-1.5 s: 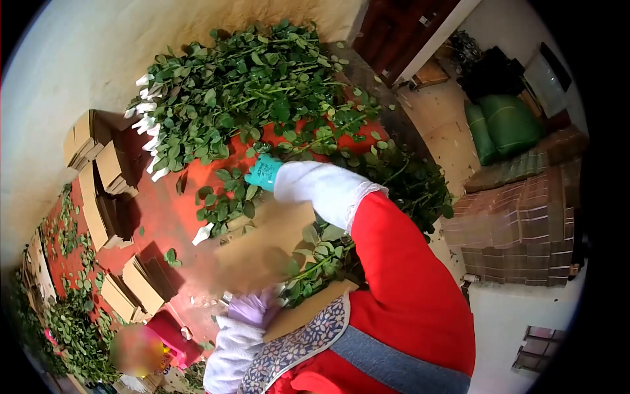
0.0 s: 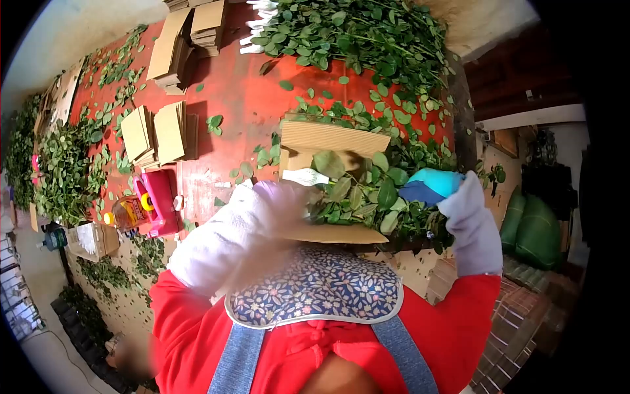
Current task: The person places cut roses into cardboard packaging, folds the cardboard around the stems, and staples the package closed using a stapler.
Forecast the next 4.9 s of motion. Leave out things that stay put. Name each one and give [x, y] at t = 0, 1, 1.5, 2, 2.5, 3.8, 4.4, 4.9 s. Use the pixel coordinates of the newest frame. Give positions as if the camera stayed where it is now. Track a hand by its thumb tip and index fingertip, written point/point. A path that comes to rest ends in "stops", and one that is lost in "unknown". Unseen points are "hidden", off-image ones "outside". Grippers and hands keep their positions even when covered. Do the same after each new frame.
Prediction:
long-stemmed rose: hidden hidden hidden hidden hidden [376, 38] [358, 84] [364, 56]
white mesh bud sleeve: hidden hidden hidden hidden hidden [303, 21] [310, 48] [219, 7]
left hand: [296, 207]/[303, 183] [291, 211]/[304, 195] [300, 221]/[311, 198] [292, 218]/[297, 208] [291, 211]/[297, 207] [294, 224]/[299, 210] [295, 224]/[298, 208] [305, 216]/[311, 201]
right hand: [404, 194]/[403, 194] [390, 191]/[389, 187] [379, 197]/[380, 192] [366, 77]/[363, 61] [336, 63]/[339, 59] [415, 51]/[414, 44] [342, 92]/[339, 87] [424, 91]/[423, 72]

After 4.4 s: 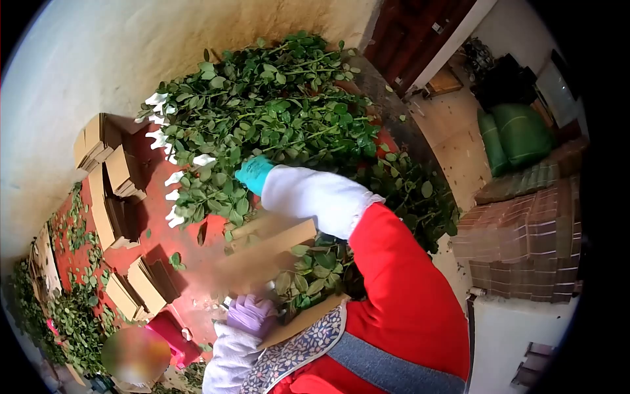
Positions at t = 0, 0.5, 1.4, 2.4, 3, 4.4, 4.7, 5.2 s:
long-stemmed rose: [261, 163] [221, 184] [311, 97] [338, 99] [290, 269] [326, 246] hidden hidden
long-stemmed rose: hidden [264, 225] [317, 249] hidden hidden hidden hidden hidden
long-stemmed rose: hidden hidden hidden hidden hidden hidden [224, 172] [232, 158]
white mesh bud sleeve: hidden hidden hidden hidden hidden hidden [162, 207] [163, 192]
white mesh bud sleeve: [204, 160] [105, 219] hidden [324, 133] [233, 303] hidden hidden hidden
white mesh bud sleeve: hidden [229, 274] [285, 300] hidden hidden hidden hidden hidden
left hand: [272, 316]/[267, 304] [272, 310]/[270, 298] [272, 316]/[271, 306] [271, 317]/[271, 306] [276, 291]/[273, 286] [269, 306]/[266, 284] stops
right hand: [251, 181]/[247, 176] [290, 174]/[277, 158] [346, 118]/[336, 100] [335, 109]/[325, 103] [329, 234]/[323, 229] [353, 237]/[347, 232] [261, 162]/[255, 155] [264, 143]/[261, 141]

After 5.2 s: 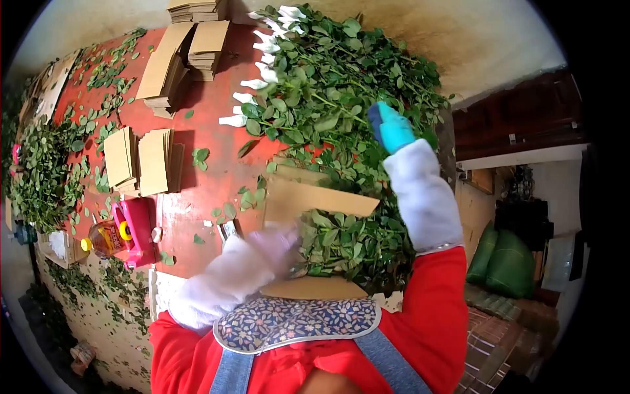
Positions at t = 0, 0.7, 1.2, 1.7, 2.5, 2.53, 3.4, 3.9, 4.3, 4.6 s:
long-stemmed rose: [340, 106] [356, 215] [345, 229] [346, 229] [339, 227] [338, 226] [326, 218] stops
white mesh bud sleeve: [254, 85] [292, 211] [290, 211] [296, 209] hidden hidden hidden hidden hidden hidden
white mesh bud sleeve: hidden hidden hidden hidden [284, 254] [284, 254] [284, 254] [281, 255] [213, 253] hidden
left hand: [283, 260]/[296, 235] [286, 265]/[294, 238] [286, 261]/[298, 232] [292, 256]/[294, 230] [231, 230]/[230, 234] [226, 230]/[221, 236] [272, 237]/[270, 232] [269, 262]/[268, 247] [197, 265]/[193, 259] [177, 297]/[173, 290]
right hand: [373, 117]/[369, 113] [405, 234]/[403, 225] [320, 230]/[317, 217] [331, 230]/[327, 218] [324, 227]/[324, 215] [323, 227]/[324, 215] [312, 246]/[308, 235] [315, 259]/[309, 249] [316, 255]/[313, 248] [324, 261]/[314, 242]

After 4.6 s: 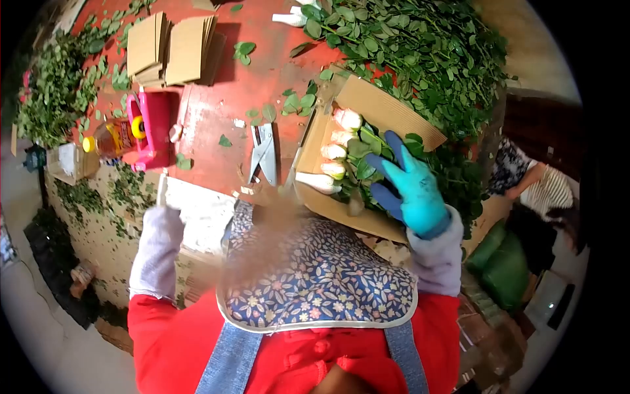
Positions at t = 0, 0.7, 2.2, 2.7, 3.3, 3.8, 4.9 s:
long-stemmed rose: [376, 149] [376, 149] [376, 149] [376, 149] [376, 149] [376, 161] [370, 164]
white mesh bud sleeve: [318, 182] [305, 175] hidden hidden hidden hidden hidden
left hand: [188, 208]/[184, 199] [284, 167]/[279, 162] [317, 147]/[329, 128] [321, 187]/[308, 174] [320, 190]/[306, 172] [324, 189]/[342, 168] [325, 190]/[344, 171]
right hand: [381, 187]/[377, 161] [352, 191]/[354, 187] [352, 195]/[353, 184] [363, 192]/[358, 180] [350, 183]/[351, 175] [356, 176]/[361, 167] [361, 162]/[363, 156]

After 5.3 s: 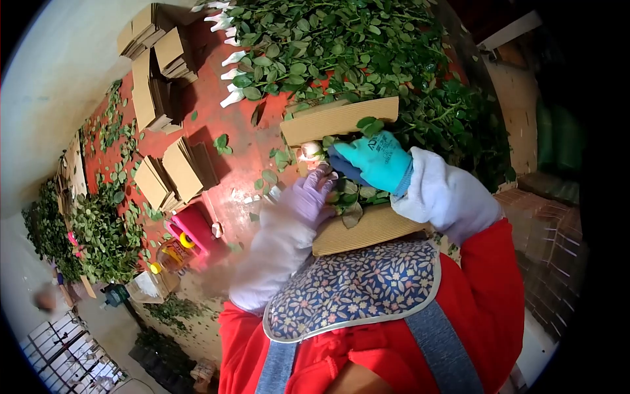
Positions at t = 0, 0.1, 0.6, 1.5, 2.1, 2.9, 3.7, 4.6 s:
small cardboard divider sheet: [182, 168] [182, 168] [182, 168] [182, 168] [182, 168] [183, 166] [346, 209] [324, 187]
long-stemmed rose: [354, 147] [355, 147] [357, 145] [359, 149] [359, 144] [341, 148] [341, 148] hidden
left hand: [330, 210]/[332, 178] [330, 211]/[333, 179] [330, 212]/[333, 176] [307, 188]/[321, 162] [301, 191]/[310, 177] [205, 190]/[185, 173] [306, 221]/[315, 208] [299, 214]/[303, 178]
right hand: [343, 162]/[343, 154] [339, 156]/[339, 147] [352, 148]/[347, 140] [352, 153]/[330, 142] [352, 150]/[343, 141] [367, 150]/[356, 134] [355, 195]/[347, 187] [338, 196]/[330, 188]

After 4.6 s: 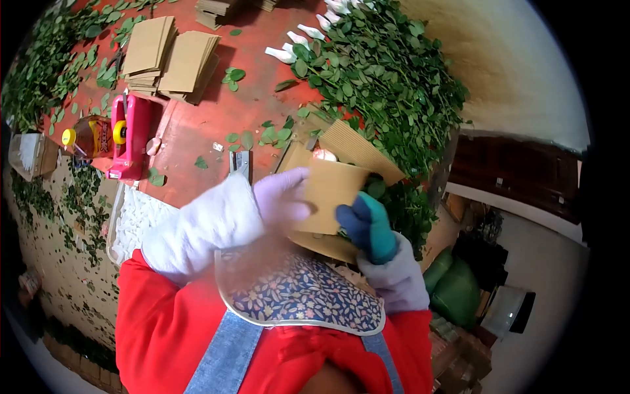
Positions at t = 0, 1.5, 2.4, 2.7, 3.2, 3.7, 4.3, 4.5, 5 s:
large corrugated cardboard wrapper: [333, 192] [333, 192] [333, 192] [333, 192] [333, 192] [333, 192] [350, 180] [346, 175] [336, 170]
small cardboard divider sheet: [330, 197] [310, 211] [304, 163] [332, 193] [332, 187] [326, 186] [327, 169] [330, 162] [324, 150]
long-stemmed rose: hidden [350, 181] [367, 190] hidden hidden hidden hidden hidden hidden
left hand: [311, 206]/[319, 176] [332, 210]/[325, 185] [315, 135]/[313, 125] [332, 177]/[327, 169] [318, 196]/[320, 185] [331, 197]/[334, 176] [312, 188]/[318, 163] [311, 187]/[318, 161] [305, 209]/[311, 178]
right hand: [337, 212]/[332, 201] [351, 181]/[354, 176] [359, 191]/[361, 187] [343, 196]/[335, 203] [335, 187]/[328, 196] [332, 185]/[327, 200] [326, 223]/[329, 216] [329, 201]/[331, 196] [331, 172]/[336, 167]

